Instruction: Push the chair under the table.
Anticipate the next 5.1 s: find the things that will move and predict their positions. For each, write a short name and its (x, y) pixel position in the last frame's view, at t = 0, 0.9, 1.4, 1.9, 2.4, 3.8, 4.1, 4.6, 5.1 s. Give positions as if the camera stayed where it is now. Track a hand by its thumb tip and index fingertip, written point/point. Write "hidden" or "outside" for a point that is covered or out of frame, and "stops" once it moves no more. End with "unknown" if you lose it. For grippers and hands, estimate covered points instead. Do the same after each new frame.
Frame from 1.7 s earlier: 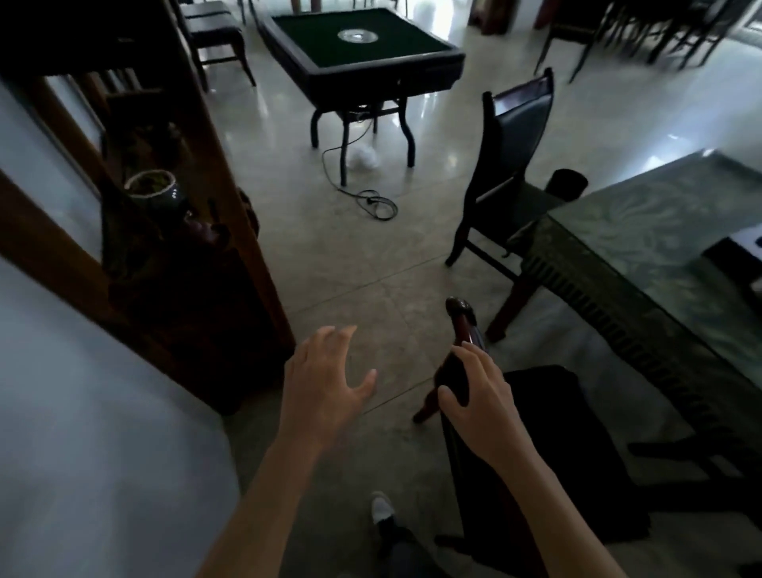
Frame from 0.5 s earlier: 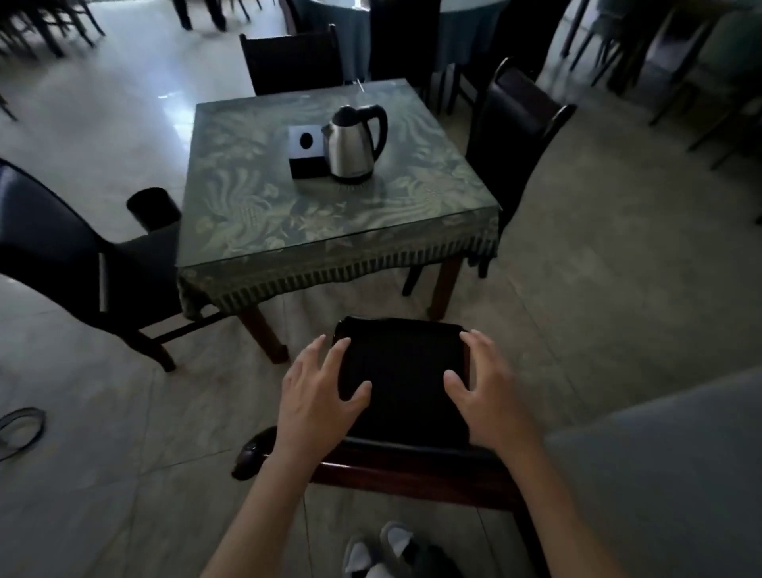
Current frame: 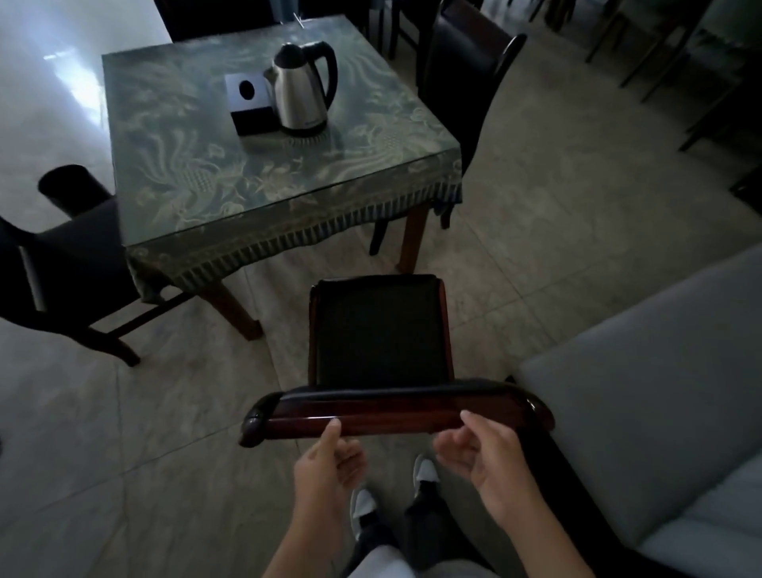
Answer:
dark wooden chair with black padding: (383, 381) (389, 379) (399, 369) (387, 359) (391, 354) (336, 251) (330, 239) (328, 234) (325, 230)
left hand: (339, 423)/(350, 443) (326, 410)/(318, 405) (345, 410)/(337, 403) (339, 408)/(331, 405) (340, 405)/(329, 401) (290, 274)/(285, 277) (284, 261)/(280, 264) (284, 261)/(282, 261) (279, 257)/(279, 269)
right hand: (460, 417)/(455, 439) (468, 401)/(469, 392) (484, 376)/(480, 370) (467, 350)/(462, 345) (466, 345)/(461, 338) (396, 234)/(396, 233) (390, 224)/(391, 222) (389, 225)/(391, 224) (390, 221)/(388, 228)

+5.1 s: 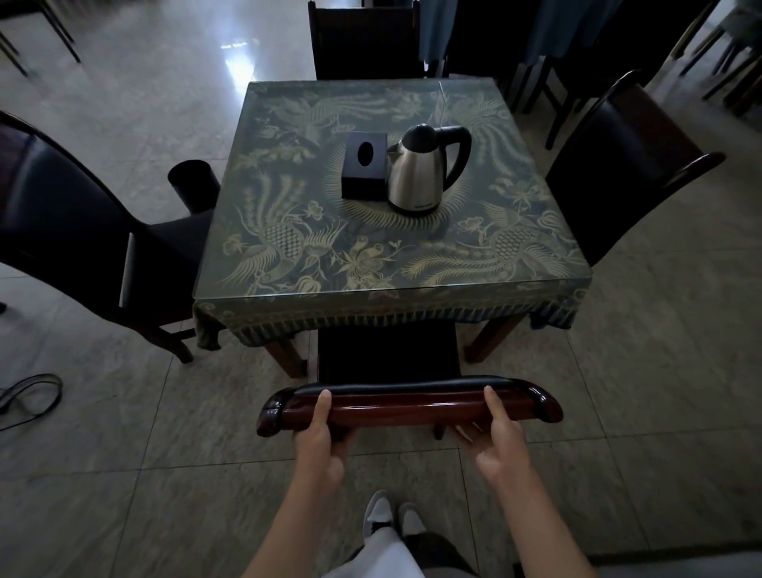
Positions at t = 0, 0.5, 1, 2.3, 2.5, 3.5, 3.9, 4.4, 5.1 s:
dark wooden chair with black padding: (395, 381) (378, 399) stops
left hand: (332, 395)/(329, 397) (357, 397)/(350, 396) (365, 367)/(317, 306) outside outside outside outside outside outside
right hand: (479, 391)/(473, 391) (479, 379)/(475, 388) (431, 349)/(442, 289) outside outside outside outside outside outside

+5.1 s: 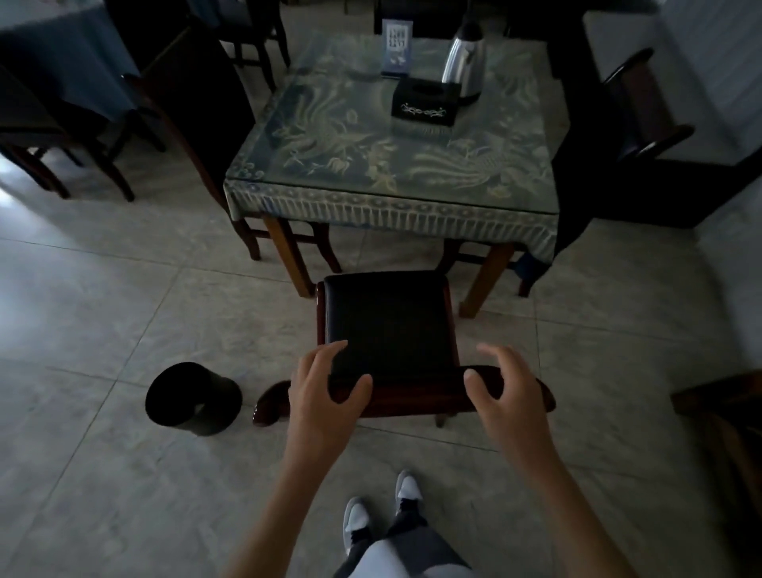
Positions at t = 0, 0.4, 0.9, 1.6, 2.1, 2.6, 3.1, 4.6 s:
dark wooden chair with black padding: (393, 364) (393, 364) (392, 369) (391, 368) (378, 344) (365, 315) (366, 295) (369, 289)
left hand: (367, 376)/(350, 343) (344, 404)/(357, 412) (341, 381)/(350, 383) (345, 385)/(339, 383) (321, 341)/(318, 339) (299, 287)/(296, 283) (305, 258)/(300, 258) (309, 266)/(312, 269)
right hand: (468, 371)/(473, 348) (470, 405)/(461, 415) (469, 372)/(463, 373) (461, 375)/(460, 372) (430, 341)/(434, 340) (397, 300)/(406, 301) (398, 271)/(405, 275) (383, 282)/(381, 294)

